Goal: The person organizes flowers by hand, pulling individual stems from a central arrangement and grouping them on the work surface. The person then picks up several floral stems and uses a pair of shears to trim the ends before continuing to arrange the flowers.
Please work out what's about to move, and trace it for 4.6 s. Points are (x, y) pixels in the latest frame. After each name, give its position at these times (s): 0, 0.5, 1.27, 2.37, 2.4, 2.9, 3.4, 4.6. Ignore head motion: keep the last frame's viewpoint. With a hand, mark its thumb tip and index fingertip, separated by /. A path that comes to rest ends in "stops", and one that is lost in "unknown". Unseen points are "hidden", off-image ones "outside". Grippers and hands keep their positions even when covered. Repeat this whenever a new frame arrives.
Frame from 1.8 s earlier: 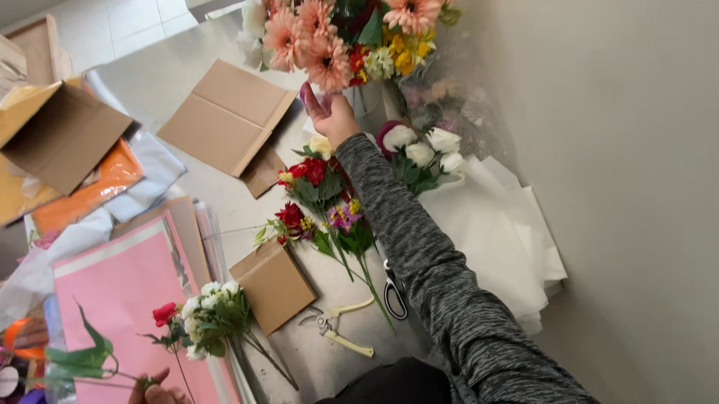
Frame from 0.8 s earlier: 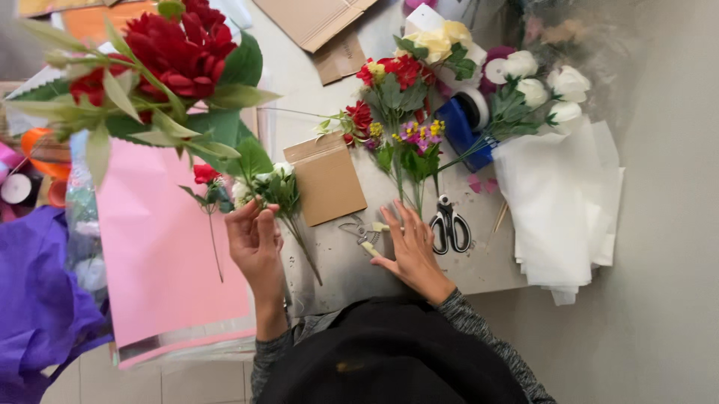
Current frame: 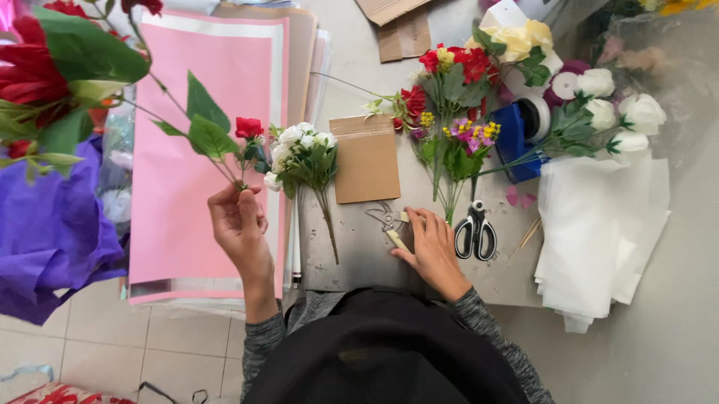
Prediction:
red flower bunch with large green leaves: (79, 84) (164, 150) (205, 68) outside outside outside outside hidden
peach rose stem: hidden hidden hidden outside outside outside outside (323, 134)
left hand: (246, 197)/(240, 194) (221, 208)/(212, 212) (272, 148)/(256, 131) outside outside outside outside (299, 229)/(313, 227)
right hand: (394, 258)/(410, 214) outside (668, 84)/(671, 88) outside outside outside outside (396, 266)/(410, 226)

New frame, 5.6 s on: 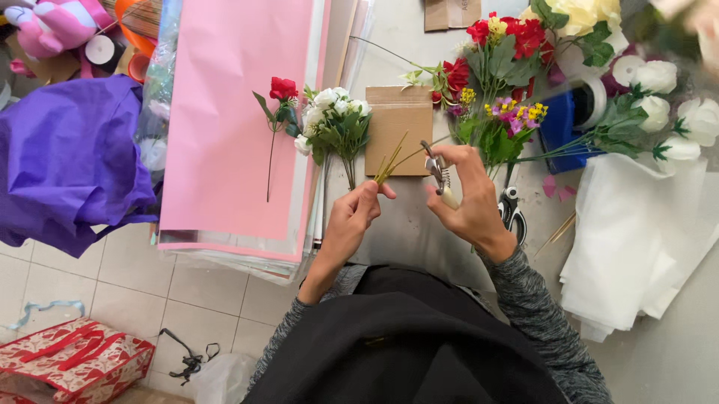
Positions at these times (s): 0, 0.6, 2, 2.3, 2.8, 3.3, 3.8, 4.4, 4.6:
peach rose stem: (691, 28) (657, 136) outside (495, 44) (532, 33) (504, 49) (539, 40) (536, 18) (578, 18)
cream-handled pruning shears: (439, 176) (410, 189) (403, 170) (390, 175) (386, 189) (388, 200) (399, 205) (418, 221) (420, 193)
left hand: (371, 189)/(394, 202) (375, 182)/(388, 213) (357, 163)/(367, 187) (367, 170)/(377, 192) (365, 184)/(371, 207) (367, 194)/(373, 218) (370, 192)/(376, 216) (359, 185)/(369, 209) (370, 188)/(378, 213)
right hand: (428, 190)/(432, 157) (408, 206)/(410, 175) (390, 185)/(405, 158) (383, 190)/(395, 165) (383, 207)/(396, 194) (388, 219)/(398, 207) (383, 222)/(396, 201) (401, 245)/(407, 227) (413, 218)/(428, 186)

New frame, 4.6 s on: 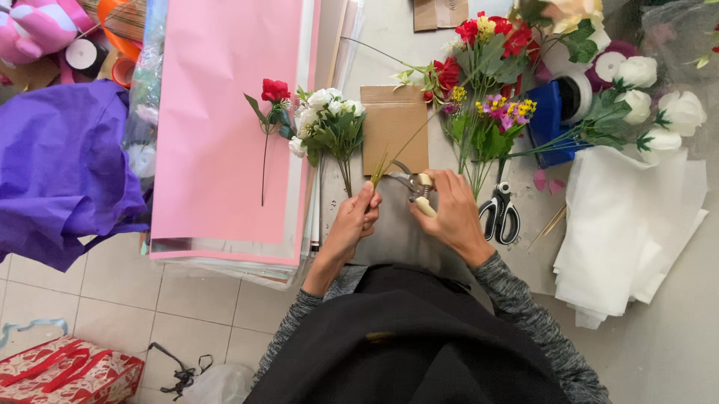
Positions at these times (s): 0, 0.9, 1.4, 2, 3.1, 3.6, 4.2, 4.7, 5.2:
peach rose stem: (565, 13) (580, 75) (494, 82) (494, 82) (459, 140) (439, 208) (448, 210) (456, 229) (453, 212)
cream-handled pruning shears: (417, 189) (402, 196) (433, 205) (458, 220) (519, 212) stops
green stem base piece: hidden hidden (338, 160) outside (318, 39) stops
left hand: (369, 185)/(377, 210) (375, 192)/(377, 216) (330, 177)/(342, 202) (355, 19)/(357, 12) (473, 161)/(468, 110) (474, 209)/(472, 177) (458, 213)/(453, 187) (464, 219)/(466, 194) (435, 199)/(439, 198)
right hand: (411, 214)/(425, 182) (389, 219)/(401, 196) (400, 233)/(406, 221) (417, 242)/(443, 211) (447, 177)/(446, 171) (434, 196)/(441, 192) (449, 192)/(460, 175) (511, 214)/(508, 210) (586, 253)/(573, 287)

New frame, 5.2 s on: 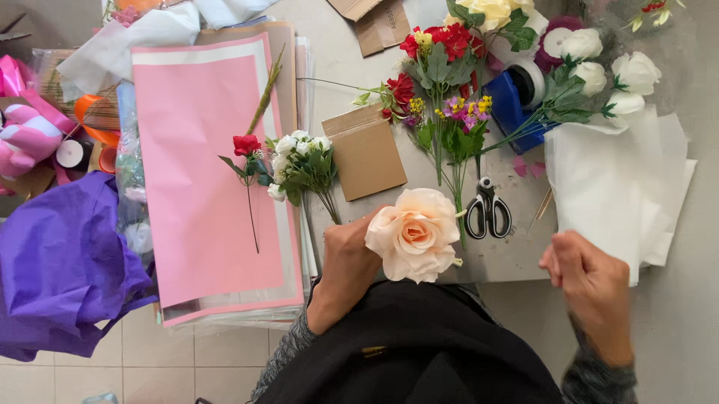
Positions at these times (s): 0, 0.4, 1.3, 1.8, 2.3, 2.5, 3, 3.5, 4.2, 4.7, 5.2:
peach rose stem: (413, 235) (481, 243) (478, 216) (549, 96) (494, 92) stops
red dahlia stem with pale sprigs: (395, 92) (395, 92) (395, 92) (395, 92) outside (389, 92) (349, 159) (422, 208) (418, 219) (423, 207) (412, 203)
left hand: (393, 226)/(397, 225) (447, 226)/(461, 226) (459, 219)/(456, 203) (361, 85)/(369, 76) (364, 41)/(360, 41) (415, 143)/(418, 127) (403, 181)/(410, 193) (395, 201)/(394, 213) (400, 214)/(398, 188) (391, 205)/(394, 188) (395, 220)/(395, 178)
right hand: (551, 246)/(550, 280) (529, 275)/(536, 262) (499, 231)/(505, 197) (546, 179)/(544, 180) (512, 154)/(510, 140) (436, 171)/(436, 151) (399, 217)/(383, 223) (426, 225)/(429, 188) (419, 237)/(437, 211) (416, 229)/(435, 206) (414, 208)/(418, 181)

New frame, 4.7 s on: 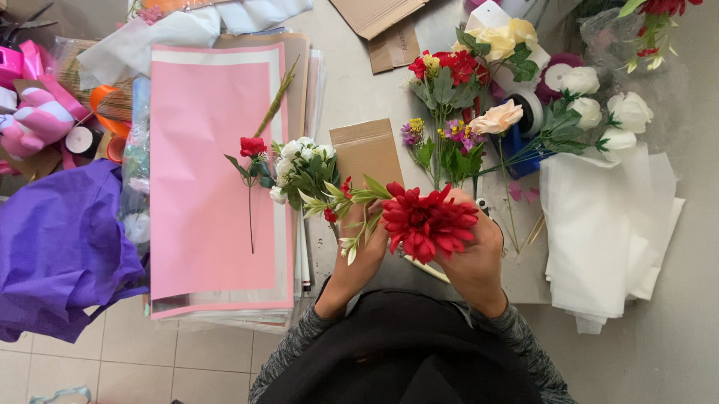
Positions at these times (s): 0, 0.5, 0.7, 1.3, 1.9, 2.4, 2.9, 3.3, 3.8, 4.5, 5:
red dahlia stem with pale sprigs: (420, 220) (410, 216) (400, 206) (406, 202) (404, 219) (401, 250) (410, 181) (420, 165) (443, 165) stops
left hand: (390, 215)/(394, 200) (393, 229)/(396, 190) (396, 212)/(387, 184) (409, 215)/(395, 191) (396, 226)/(390, 204) (387, 244)/(395, 235) (421, 196)/(413, 202) (427, 181)/(417, 165) (426, 167)/(428, 167) (438, 178)/(428, 161) (427, 163)/(438, 156)
right hand: (412, 240)/(432, 219) (411, 219)/(418, 194) (397, 253)/(417, 180) (422, 214)/(425, 199) (418, 218)/(420, 208) (412, 237)/(412, 239) (417, 194)/(407, 184) (422, 178)/(422, 164) (447, 174)/(440, 153) (443, 178)/(447, 169) (431, 164)/(427, 155)

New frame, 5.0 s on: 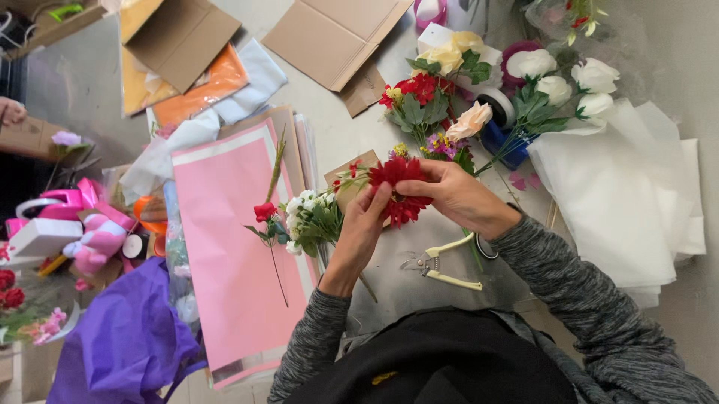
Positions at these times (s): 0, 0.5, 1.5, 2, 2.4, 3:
red dahlia stem with pale sprigs: (398, 187) (399, 176) (406, 178) (409, 184) (415, 174) (408, 171)
left hand: (390, 189)/(404, 179) (396, 189)/(390, 176) (405, 185)/(404, 179) (416, 182)/(417, 196) (406, 169)/(413, 184) (404, 189)/(379, 163)
right hand: (390, 190)/(389, 182) (411, 183)/(411, 175) (408, 196)/(412, 179) (416, 172)/(400, 182) (428, 167)/(413, 162) (424, 179)/(417, 164)

